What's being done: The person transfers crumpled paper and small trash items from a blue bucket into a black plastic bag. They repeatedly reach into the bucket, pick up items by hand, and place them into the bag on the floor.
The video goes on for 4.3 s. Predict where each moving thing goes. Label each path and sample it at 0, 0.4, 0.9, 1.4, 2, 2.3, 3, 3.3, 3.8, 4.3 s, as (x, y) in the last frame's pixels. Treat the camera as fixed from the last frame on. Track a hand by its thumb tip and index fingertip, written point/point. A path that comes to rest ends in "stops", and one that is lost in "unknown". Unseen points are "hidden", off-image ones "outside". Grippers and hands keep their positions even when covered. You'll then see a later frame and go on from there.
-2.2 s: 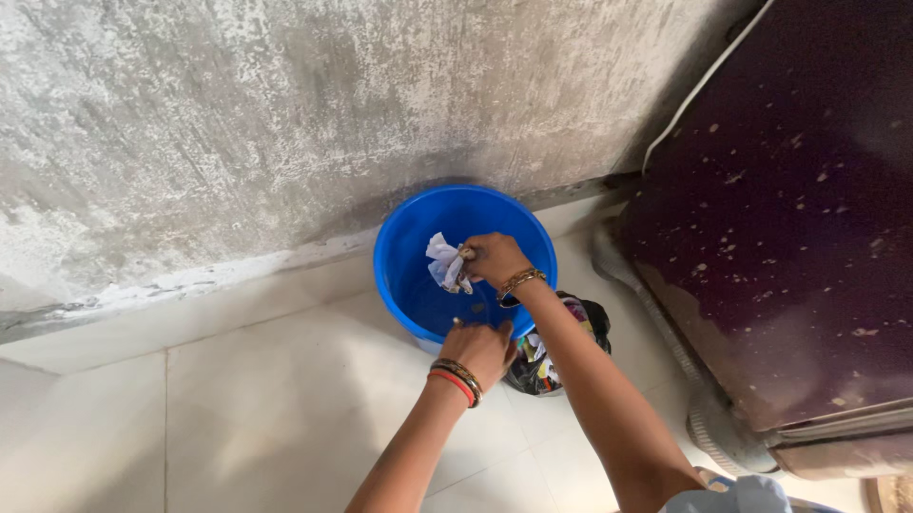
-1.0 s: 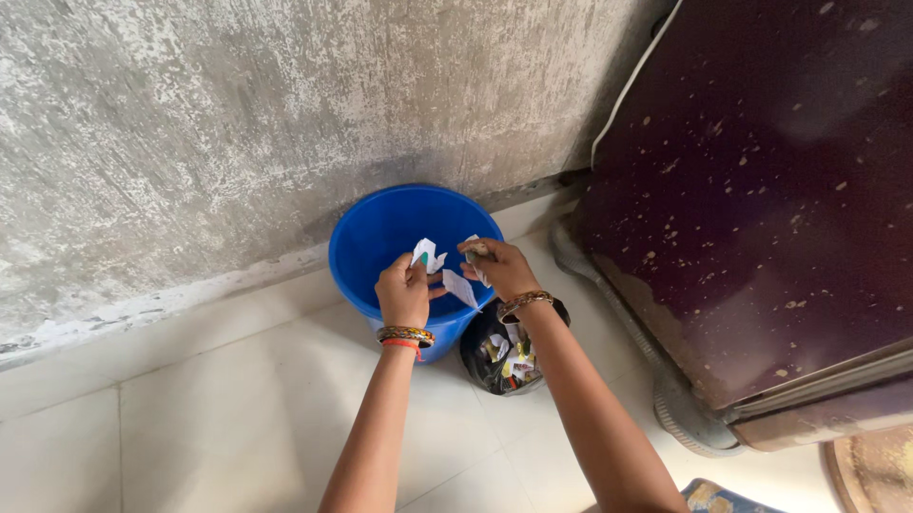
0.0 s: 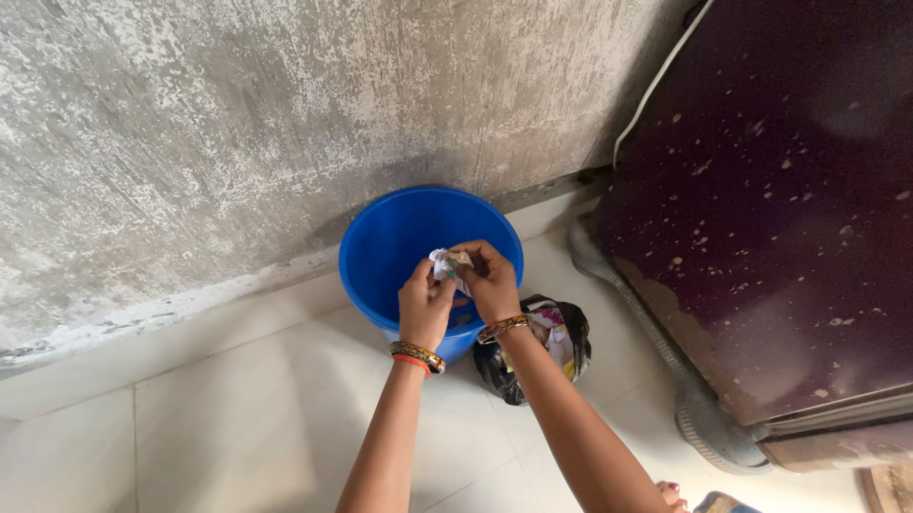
bunch of crumpled white and brown paper: (449, 266) (448, 267) (442, 266) (439, 264) (443, 269) (445, 271) (551, 307) (545, 329) (538, 324) hidden
left hand: (449, 275)/(452, 264) (438, 273)/(440, 262) (442, 270)/(445, 261) (430, 268)/(437, 260) (434, 270)/(440, 259) (435, 272)/(438, 260) (544, 311)/(549, 290) (540, 331)/(542, 308) (537, 347)/(539, 302) (522, 338)/(523, 303)
right hand: (458, 269)/(455, 253) (465, 261)/(465, 252) (452, 271)/(463, 260) (463, 270)/(466, 244) (457, 266)/(459, 256) (458, 267)/(458, 259) (557, 304)/(561, 292) (555, 323)/(554, 310) (544, 310)/(550, 304) (520, 353)/(526, 308)

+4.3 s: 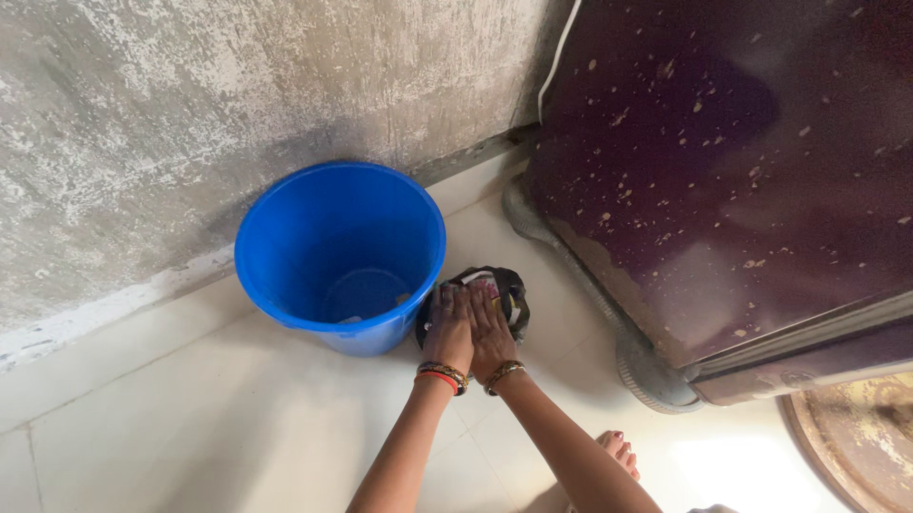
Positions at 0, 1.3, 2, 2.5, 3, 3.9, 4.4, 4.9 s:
blue plastic bucket: (341, 255) (341, 255) (341, 255) (354, 289) (370, 314) (385, 336) (369, 322) (347, 299)
left hand: (462, 322)/(461, 285) (466, 340)/(476, 298) (336, 263)/(331, 224) (342, 327)/(345, 289) (343, 347)/(366, 318) (345, 350)/(362, 323) (324, 340)/(343, 312) (326, 336)/(346, 309)
right hand: (461, 338)/(463, 291) (466, 305)/(469, 283) (361, 253)/(353, 238) (410, 325)/(404, 312) (412, 342)/(410, 338) (369, 336)/(366, 322) (389, 362)/(392, 356) (373, 380)/(388, 370)

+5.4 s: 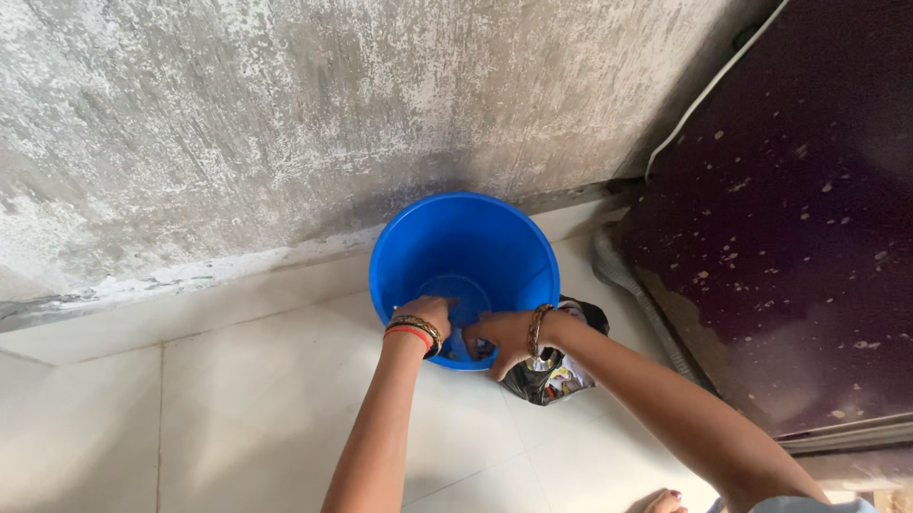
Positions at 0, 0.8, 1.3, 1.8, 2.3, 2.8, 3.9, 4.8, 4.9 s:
handful of white paper scraps: (482, 346) (487, 318) (474, 281) (481, 281) (476, 279) (486, 276) (558, 317) hidden hidden
left hand: (439, 317)/(457, 298) (484, 324)/(486, 320) (454, 288)/(462, 276) (477, 293)/(480, 283) (466, 282)/(475, 275) (474, 277)/(475, 270) (546, 350)/(552, 310) (548, 354)/(551, 323) (550, 352)/(554, 322)
right hand: (499, 381)/(477, 358) (509, 334)/(504, 328) (498, 286)/(498, 276) (489, 283)/(490, 267) (487, 282)/(484, 262) (492, 281)/(487, 260) (565, 328)/(561, 306) (542, 355)/(558, 314) (545, 348)/(560, 311)

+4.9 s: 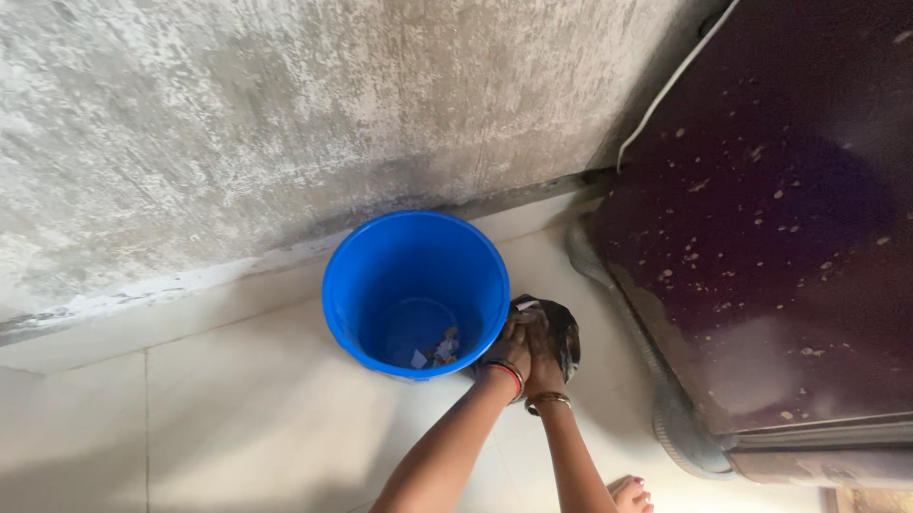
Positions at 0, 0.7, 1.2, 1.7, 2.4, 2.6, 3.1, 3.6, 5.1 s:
blue plastic bucket: (415, 295) (415, 295) (431, 305) (455, 328) (446, 321) (437, 317) (428, 289) stops
small wad of paper and wrapper scraps: hidden hidden hidden hidden hidden (446, 322) (456, 300) (540, 293) (526, 331)
left hand: (524, 355)/(529, 324) (481, 299)/(486, 293) (413, 319)/(414, 318) (434, 362)/(433, 345) (428, 343)/(429, 336) (423, 326)/(428, 323) (443, 299)/(445, 293) (530, 294)/(529, 283) (502, 362)/(499, 352)
right hand: (517, 352)/(531, 315) (496, 309)/(492, 297) (421, 338)/(428, 338) (429, 370)/(433, 368) (440, 348)/(441, 342) (444, 325)/(439, 316) (459, 298)/(460, 282) (535, 307)/(538, 284) (524, 357)/(513, 342)

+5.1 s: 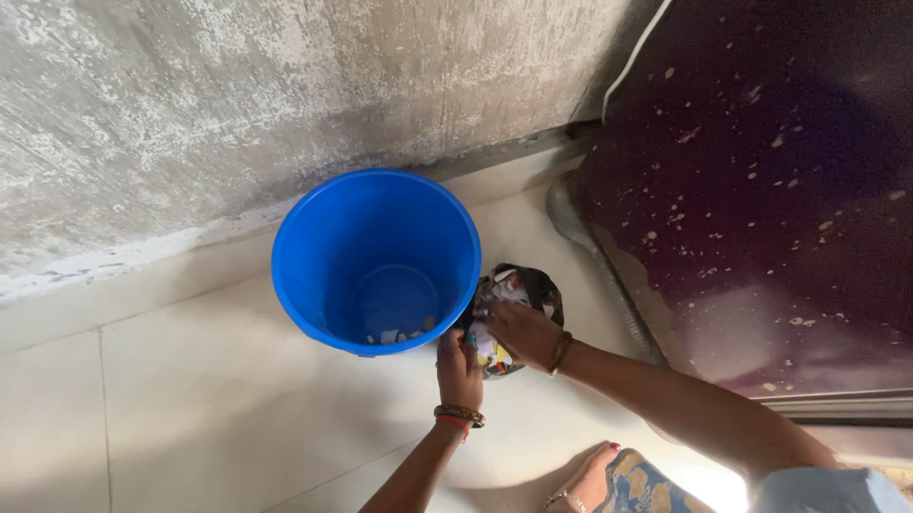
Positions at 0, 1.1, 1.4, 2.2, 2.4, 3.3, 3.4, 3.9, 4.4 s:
blue plastic bucket: (377, 262) (377, 262) (377, 262) (377, 262) (377, 262) (404, 298) (407, 304) (416, 314) (419, 314)
left hand: (468, 344)/(466, 334) (529, 365)/(540, 313) (526, 354)/(540, 319) (505, 298)/(509, 281) (426, 272)/(425, 267) (387, 323)/(392, 323) (387, 332)/(392, 328) (396, 344)/(400, 336) (402, 341)/(408, 337)
right hand: (493, 339)/(482, 322) (558, 328)/(552, 316) (563, 328)/(553, 317) (517, 273)/(512, 263) (440, 265)/(430, 252) (403, 344)/(405, 339) (400, 346)/(401, 343) (366, 346)/(378, 345) (385, 351)/(392, 348)

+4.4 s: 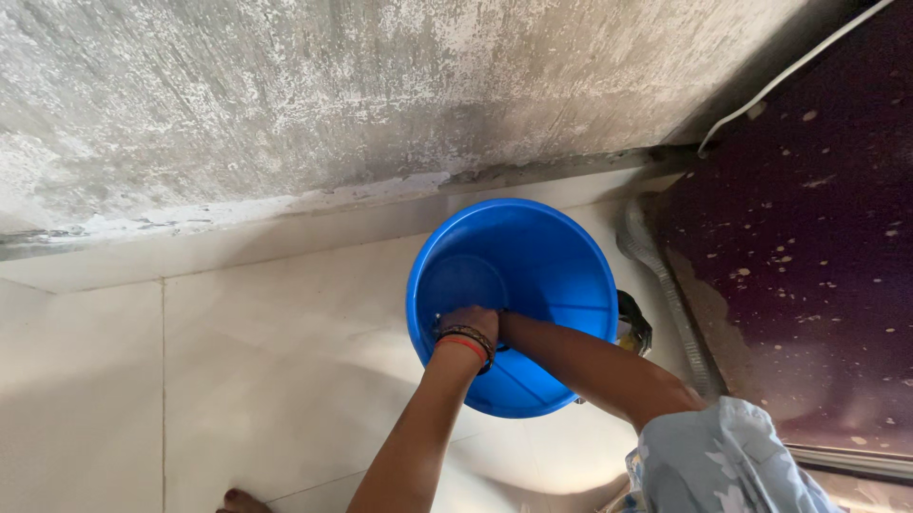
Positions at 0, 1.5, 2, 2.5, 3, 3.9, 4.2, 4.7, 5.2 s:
blue plastic bucket: (512, 308) (493, 255) stops
pinch of tiny trash scraps: hidden (665, 294) (597, 302) hidden hidden hidden hidden hidden hidden
left hand: (483, 331)/(486, 327) (659, 328)/(663, 294) (607, 333)/(610, 316) (620, 356)/(629, 321) (613, 364)/(625, 338) (633, 345)/(641, 318) (565, 240)/(569, 220) (486, 277)/(483, 281) (490, 210)/(482, 240)
right hand: (452, 337)/(455, 335) (665, 304)/(659, 296) (601, 316)/(600, 312) (626, 312)/(614, 297) (637, 311)/(621, 292) (647, 304)/(639, 286) (600, 224)/(605, 215) (495, 283)/(497, 269) (489, 222)/(485, 241)

